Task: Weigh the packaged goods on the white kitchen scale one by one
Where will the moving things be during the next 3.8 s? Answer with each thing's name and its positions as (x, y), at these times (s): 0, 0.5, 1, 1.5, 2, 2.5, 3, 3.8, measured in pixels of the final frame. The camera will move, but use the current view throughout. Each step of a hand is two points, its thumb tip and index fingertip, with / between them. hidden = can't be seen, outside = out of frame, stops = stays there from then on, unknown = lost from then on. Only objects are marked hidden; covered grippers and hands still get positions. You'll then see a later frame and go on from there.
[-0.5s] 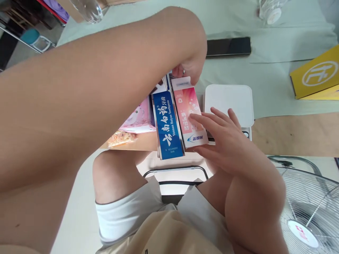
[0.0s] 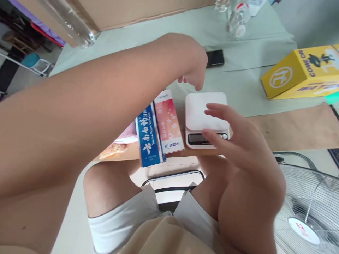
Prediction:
yellow WATER box: (303, 72) (315, 72) (292, 93) (270, 75) (224, 93) (226, 91) (211, 83) (190, 71)
left hand: (201, 89)/(190, 85) (307, 87)/(314, 47) (274, 103)/(293, 72) (248, 91)/(267, 45) (209, 110)/(219, 64) (213, 110)/(224, 77) unknown
right hand: (202, 130)/(202, 109) (325, 93)/(307, 96) (327, 113)/outside (328, 98)/(304, 84) (271, 94)/(246, 89) (273, 98)/(257, 93) unknown

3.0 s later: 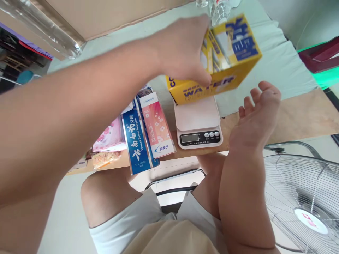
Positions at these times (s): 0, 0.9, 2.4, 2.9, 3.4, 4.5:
yellow WATER box: (196, 81) (177, 71) (167, 69) stops
white Super Meal box: (120, 102) (120, 102) hidden (118, 82) (227, 92) (223, 100)

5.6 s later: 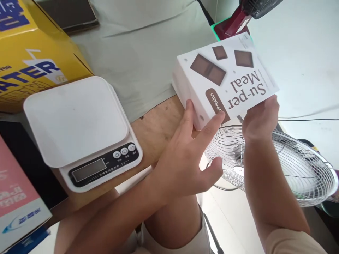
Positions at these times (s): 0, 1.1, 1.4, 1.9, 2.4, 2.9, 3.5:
white Super Meal box: (225, 81) (236, 80) (239, 83) stops
left hand: (219, 160)/(224, 115) (214, 158)/(228, 114) (231, 208)/(246, 185) unknown
right hand: (271, 93)/(248, 88) (269, 105)/(271, 98) unknown

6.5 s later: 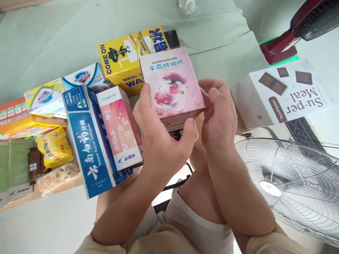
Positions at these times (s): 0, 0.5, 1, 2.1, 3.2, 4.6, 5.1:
pink toothpaste box: (120, 128) (120, 128) (120, 128) (120, 128) (120, 128) (95, 146) (82, 149)
pink glass cup box: (172, 85) (204, 67) (238, 31) (268, 57) (269, 65) stops
blue toothpaste boxes: (89, 140) (89, 140) (89, 140) (89, 140) (89, 140) hidden (36, 166)
left hand: (197, 119)/(158, 79) (232, 112)/(202, 68) (262, 63)/(242, 15) (268, 56)/(274, 44) (256, 98)/(289, 103) unknown

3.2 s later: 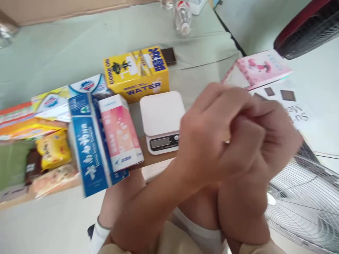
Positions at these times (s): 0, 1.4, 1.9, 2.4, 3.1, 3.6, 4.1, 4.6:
pink toothpaste box: (120, 133) (94, 148) (81, 150) stops
yellow WATER box: (137, 73) (137, 73) (137, 73) (138, 72) (149, 79) (158, 65) (176, 111) (176, 107)
blue toothpaste boxes: (89, 145) hidden (37, 164) stops
right hand: (233, 120)/(227, 121) (58, 163)/(84, 136) (66, 150)/(72, 132) (166, 91)/(172, 74) (159, 90)/(163, 74) (186, 60)/(190, 42) (198, 74)/(196, 67) (185, 109)/(180, 83)

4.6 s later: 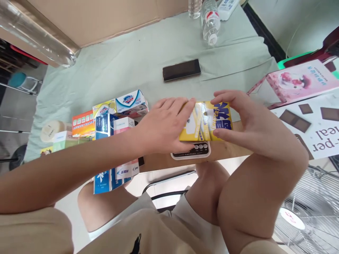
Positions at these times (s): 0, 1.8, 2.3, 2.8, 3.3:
yellow WATER box: (200, 122) (242, 98) (244, 98) stops
left hand: (192, 142)/(194, 102) (264, 84)/(273, 65) (268, 84)/(270, 78) (281, 59)/(277, 55) (283, 76)/(267, 79)
right hand: (211, 130)/(208, 106) (268, 104)/(272, 84) (258, 107)/(275, 91) unknown

